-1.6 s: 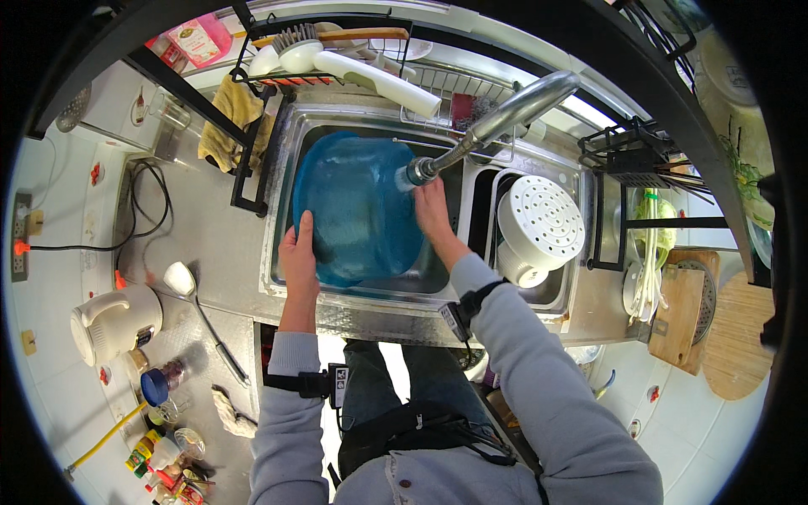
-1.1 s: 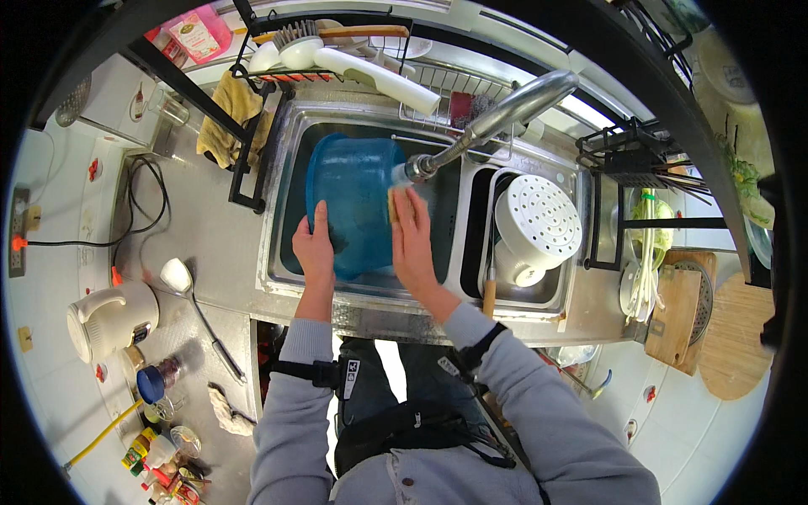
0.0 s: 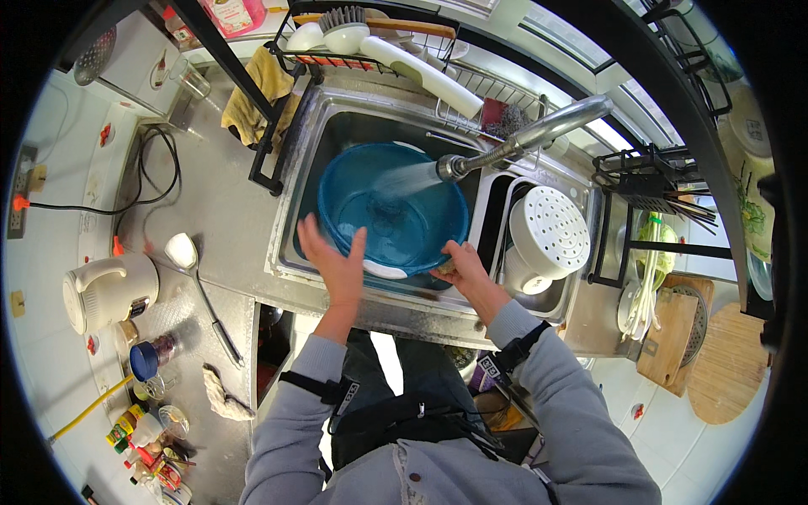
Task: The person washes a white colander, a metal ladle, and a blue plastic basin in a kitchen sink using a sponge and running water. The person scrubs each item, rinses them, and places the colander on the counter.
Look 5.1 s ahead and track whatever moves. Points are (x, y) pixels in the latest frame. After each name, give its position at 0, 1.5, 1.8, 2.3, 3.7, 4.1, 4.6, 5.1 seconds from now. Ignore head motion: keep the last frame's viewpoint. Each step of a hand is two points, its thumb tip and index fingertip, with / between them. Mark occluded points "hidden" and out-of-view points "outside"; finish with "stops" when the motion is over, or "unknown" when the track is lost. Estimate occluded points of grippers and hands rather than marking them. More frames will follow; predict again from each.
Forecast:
blue plastic basin: (393, 211) (381, 211) (368, 189) (363, 185) (368, 203) (378, 225) (351, 190) (322, 157)
yellow-brown sponge: (446, 266) (356, 169) (373, 229) (402, 238) hidden hidden (398, 227) (433, 237)
left hand: (371, 235)/(334, 216) (339, 268)/(315, 219) (336, 248)/(300, 203) (323, 217)/(296, 183) (332, 257)/(318, 228) (332, 276)/(334, 267) (327, 248)/(285, 200) (295, 243)/(258, 199)
right hand: (442, 245)/(447, 244) (366, 200)/(345, 181) (365, 251)/(355, 229) (414, 245)/(394, 242) (397, 237)/(394, 226) (345, 185)/(343, 180) (404, 241)/(397, 221) (436, 241)/(436, 224)

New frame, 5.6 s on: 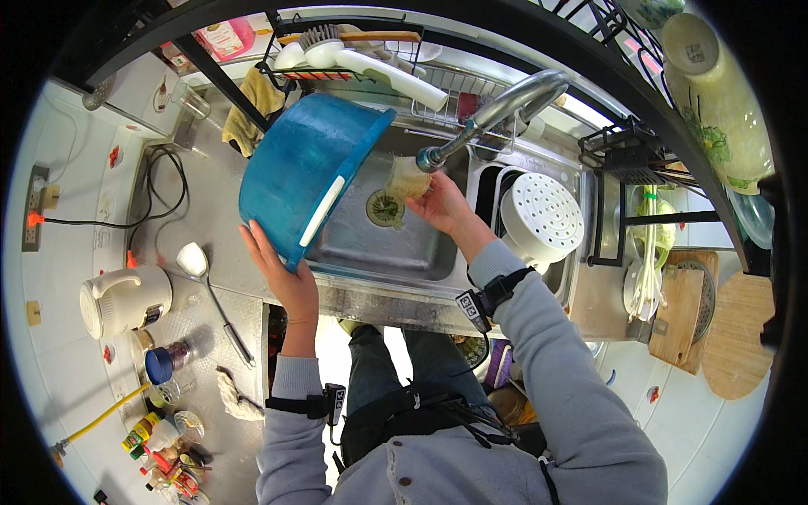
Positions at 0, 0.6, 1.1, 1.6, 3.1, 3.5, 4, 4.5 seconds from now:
blue plastic basin: (313, 177) (376, 204) (385, 200) (313, 168) (387, 195) (382, 194) (373, 199) (384, 203)
yellow-brown sponge: (407, 182) (401, 185) (414, 208) (416, 194) (420, 234) (411, 223) (399, 229) (399, 229)
left hand: (290, 256)/(254, 219) (350, 260)/(342, 244) (359, 263)/(347, 247) (303, 259)/(257, 224) (366, 260)/(351, 237) (363, 259)/(347, 237) (359, 254)/(340, 239) (363, 228)/(346, 226)
right hand: (426, 170)/(412, 172) (397, 191)/(401, 175) (412, 216)/(411, 191) (426, 187)/(423, 181) (434, 236)/(416, 227) (453, 214)/(439, 202) (547, 100)/(530, 101) (501, 169)/(491, 172)

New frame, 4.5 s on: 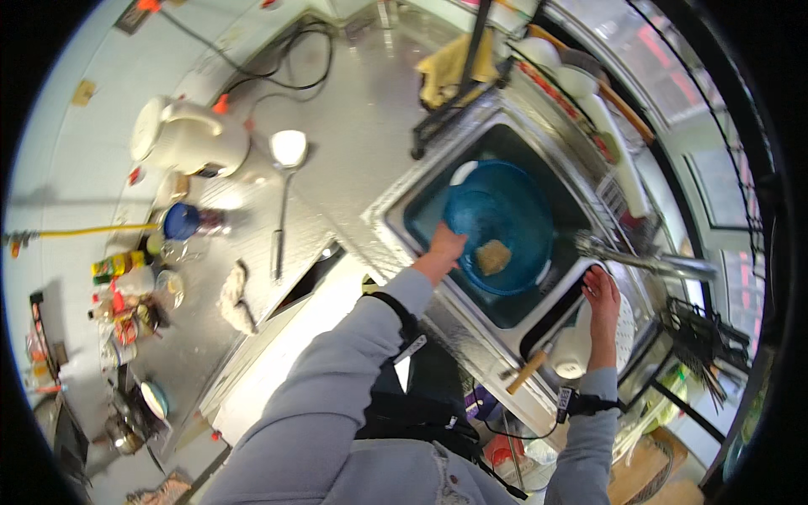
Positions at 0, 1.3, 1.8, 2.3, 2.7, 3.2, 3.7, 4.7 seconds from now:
yellow-brown sponge: (492, 258) (492, 258) (492, 258) (482, 250) (521, 263) (535, 219) (543, 219) (500, 243)
long-handled metal spatula (ladle): (284, 198) (427, 260) (489, 247) (486, 225) (486, 223) (494, 245) (503, 244) (511, 226)
left hand: (464, 233)/(448, 219) (390, 318)/(387, 302) (454, 291)/(451, 277) (456, 266)/(457, 246) (448, 268)/(448, 249) (448, 278)/(446, 260) (454, 274)/(453, 256) (477, 257)/(479, 240)
right hand: (606, 274)/(596, 268) (653, 248)/(651, 244) (621, 282)/(615, 281) (474, 258)/(478, 249) (522, 262)/(529, 254) (536, 224)/(542, 210) (541, 218)/(546, 201) (498, 251)/(499, 242)

